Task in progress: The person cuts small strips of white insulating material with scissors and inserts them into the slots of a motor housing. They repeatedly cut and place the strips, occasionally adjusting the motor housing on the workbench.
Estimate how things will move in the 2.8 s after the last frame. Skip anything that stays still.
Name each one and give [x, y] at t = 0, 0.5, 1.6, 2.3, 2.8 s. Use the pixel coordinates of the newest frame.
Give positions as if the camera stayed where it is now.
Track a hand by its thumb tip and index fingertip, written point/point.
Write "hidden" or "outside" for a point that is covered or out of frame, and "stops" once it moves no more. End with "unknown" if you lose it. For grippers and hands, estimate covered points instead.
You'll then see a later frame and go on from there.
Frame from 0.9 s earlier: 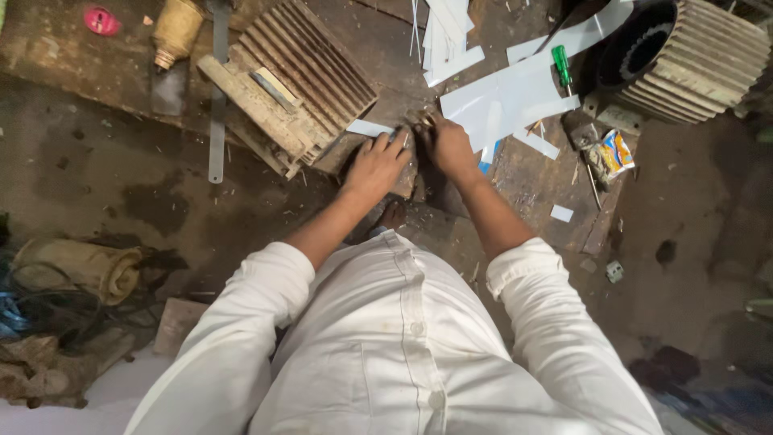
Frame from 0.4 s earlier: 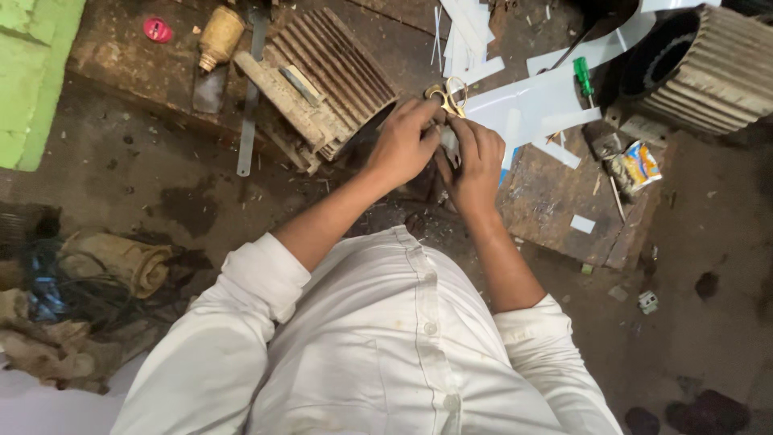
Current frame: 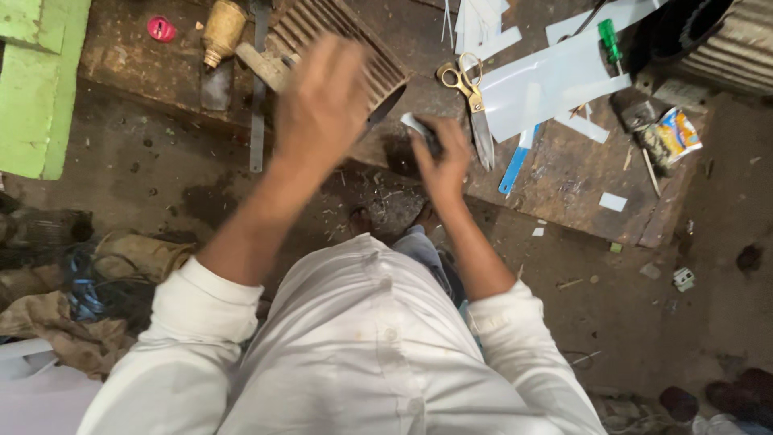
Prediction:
small white insulating strip: [418, 127] hidden [384, 118] stops
left hand: [356, 77]/[359, 64] [321, 46]/[312, 16] [313, 41]/[302, 25] [313, 46]/[304, 37] [332, 54]/[318, 41]
right hand: [414, 135]/[420, 120] [376, 121]/[379, 110] [378, 118]/[383, 105] [370, 117]/[380, 96] [380, 131]/[390, 113]

